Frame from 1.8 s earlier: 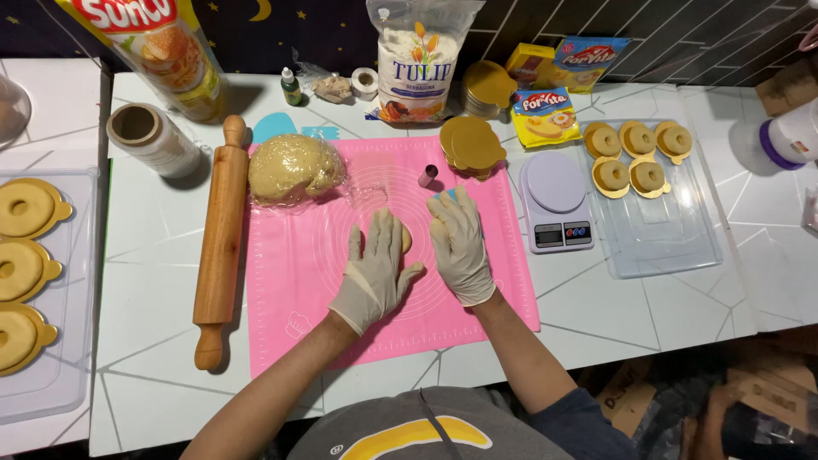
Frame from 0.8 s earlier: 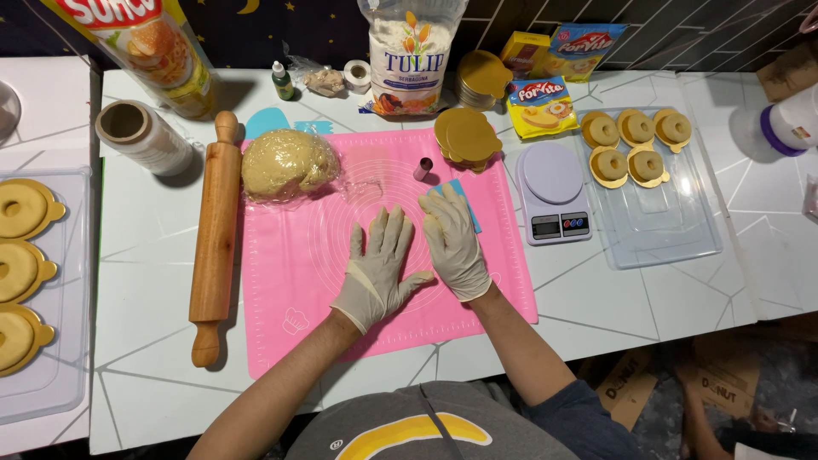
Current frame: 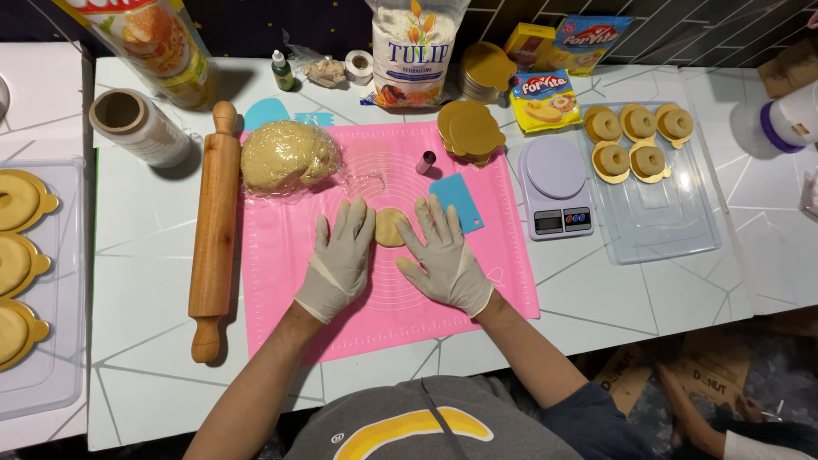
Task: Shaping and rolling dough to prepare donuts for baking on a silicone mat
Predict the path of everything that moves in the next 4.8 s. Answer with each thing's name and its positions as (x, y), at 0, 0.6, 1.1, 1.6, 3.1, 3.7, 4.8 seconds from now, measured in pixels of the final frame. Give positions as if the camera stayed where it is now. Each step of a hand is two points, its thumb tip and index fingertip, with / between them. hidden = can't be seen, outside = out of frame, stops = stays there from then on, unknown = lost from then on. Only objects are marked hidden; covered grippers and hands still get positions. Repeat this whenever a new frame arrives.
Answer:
left hand: (365, 255)/(375, 211) (360, 254)/(370, 213) (383, 252)/(383, 211) (384, 247)/(376, 209) (408, 261)/(388, 214) (431, 265)/(404, 211) (410, 258)/(393, 211)
right hand: (395, 263)/(396, 219) (382, 275)/(375, 235) (392, 251)/(401, 207) (389, 247)/(395, 202) (458, 198)/(462, 174) (449, 203)/(451, 179) (410, 234)/(417, 200)

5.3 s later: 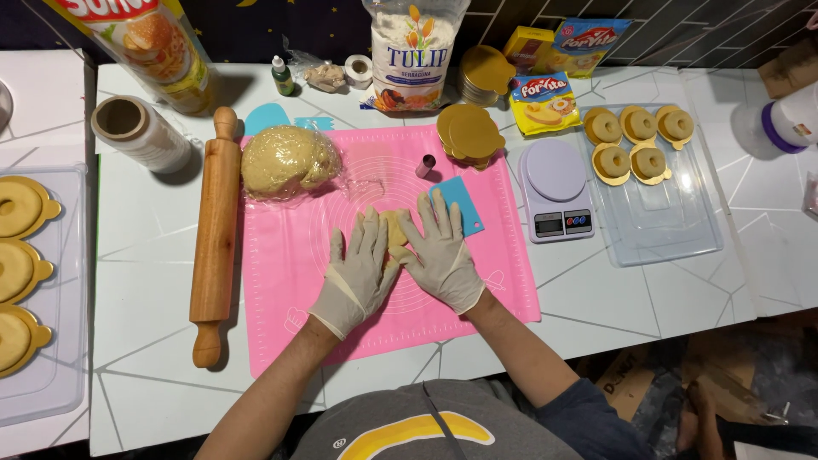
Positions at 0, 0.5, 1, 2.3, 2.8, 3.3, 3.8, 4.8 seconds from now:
left hand: (395, 265)/(385, 222) (361, 241)/(355, 217) (362, 252)/(359, 221) (358, 256)/(360, 220) (359, 254)/(360, 221) (359, 255)/(361, 221) (387, 262)/(392, 222) (380, 259)/(372, 217)
right hand: (390, 255)/(401, 212) (387, 257)/(404, 208) (365, 260)/(377, 209) (376, 278)/(373, 242) (391, 271)/(396, 233) (384, 275)/(386, 244) (394, 270)/(400, 235) (383, 252)/(397, 202)

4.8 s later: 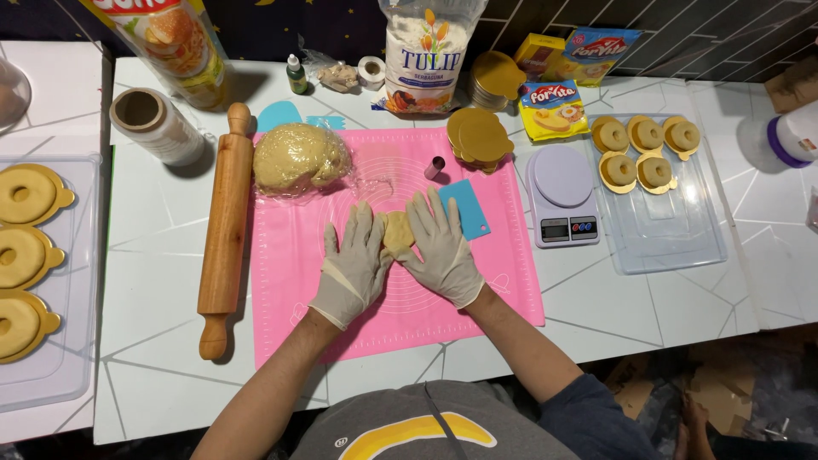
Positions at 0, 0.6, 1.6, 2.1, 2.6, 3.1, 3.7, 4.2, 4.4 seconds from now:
left hand: (387, 258)/(381, 216) (364, 245)/(357, 211) (363, 253)/(360, 212) (379, 253)/(380, 214) (425, 270)/(411, 222) (425, 261)/(414, 222) (361, 254)/(371, 212) stops
right hand: (391, 251)/(406, 202) (371, 270)/(381, 217) (390, 241)/(400, 199) (397, 244)/(404, 205) (439, 220)/(434, 201) (435, 222)/(428, 205) (393, 275)/(394, 235) (376, 273)/(379, 235) (375, 265)/(375, 230)

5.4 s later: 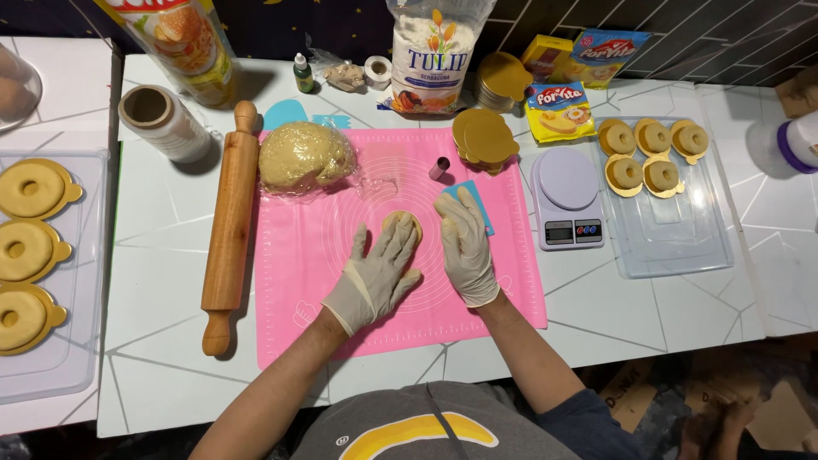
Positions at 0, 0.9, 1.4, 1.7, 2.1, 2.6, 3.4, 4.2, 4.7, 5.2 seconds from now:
small metal tube cutter: (440, 167) (440, 167) (440, 167) (440, 167) (433, 169) (401, 219) (401, 220) (402, 228) (399, 229) (412, 209)
left hand: (419, 276)/(417, 230) (438, 269)/(423, 221) (433, 269)/(419, 219) (385, 226)/(381, 194) (358, 216)/(365, 193) (360, 217)/(373, 198) (372, 218)/(384, 207) (367, 221)/(379, 205) stops
right hand: (446, 220)/(439, 204) (459, 222)/(446, 207) (453, 222)/(442, 207) (448, 200)/(457, 177) (420, 177)/(427, 161) (397, 236)/(404, 224) (408, 230)/(414, 223) (407, 240)/(409, 233) (401, 249)/(406, 234) (414, 207)/(416, 195)

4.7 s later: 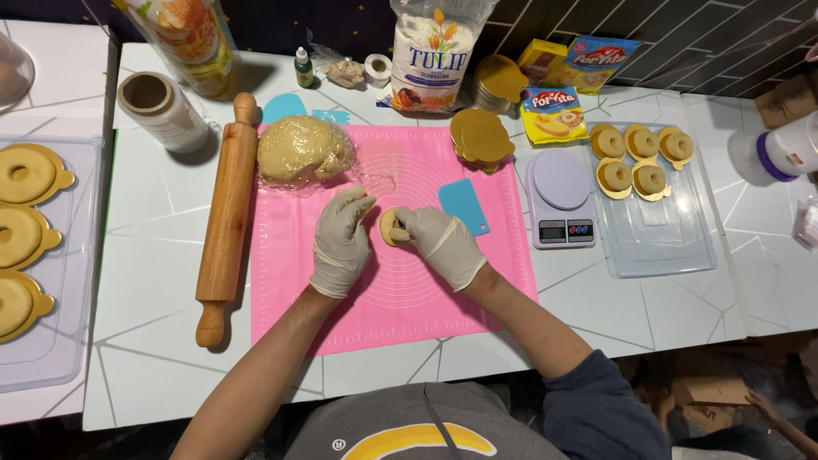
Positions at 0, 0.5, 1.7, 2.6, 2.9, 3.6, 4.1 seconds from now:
small metal tube cutter: (397, 224) (412, 202) (398, 222) (399, 225) (402, 226) (422, 206) (394, 212)
left hand: (361, 216)/(377, 198) (365, 219)/(379, 199) (376, 221)/(386, 198) (373, 223)/(382, 199) (376, 223)/(385, 200) (378, 217)/(391, 200) (390, 219)/(385, 203)
right hand: (399, 243)/(404, 229) (415, 200)/(416, 188) (397, 239)/(400, 227) (402, 242)/(404, 236) (394, 241)/(394, 230) (437, 199)/(432, 191) (401, 223)/(410, 216)

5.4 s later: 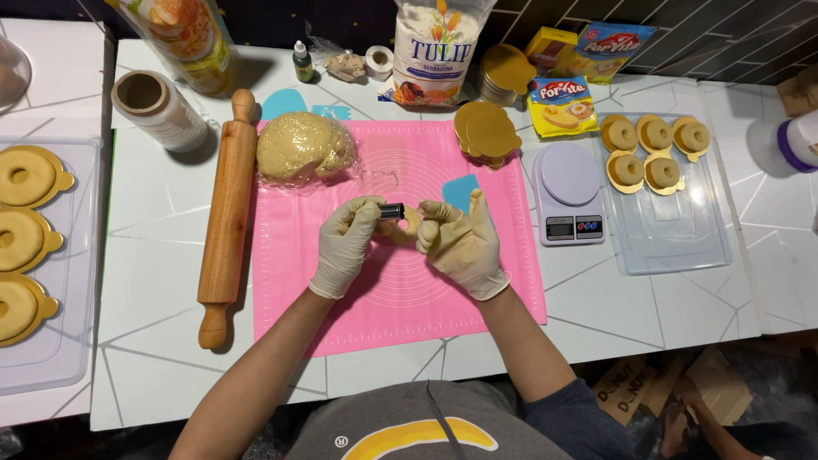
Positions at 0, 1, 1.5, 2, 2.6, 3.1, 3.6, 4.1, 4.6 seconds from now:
small metal tube cutter: (390, 211) (403, 223) (407, 229) (422, 207) (412, 196) (416, 144) stops
tiny dough plug: hidden hidden hidden (394, 213) (393, 215) (322, 187) (316, 186) (312, 184) hidden
left hand: (371, 206)/(378, 200) (404, 219)/(405, 206) (412, 226)/(414, 217) (374, 205)/(382, 203) (372, 202)/(396, 207) (333, 184)/(320, 165) (329, 188)/(315, 188) (350, 209)/(326, 189) (336, 197)/(319, 191)
right hand: (485, 196)/(422, 205) (424, 226)/(411, 240) (406, 224)/(403, 246) (438, 189)/(430, 203) (416, 199)/(421, 197) (424, 149)/(426, 136) (438, 179)/(437, 189) (435, 188)/(436, 183) (420, 202)/(418, 193)

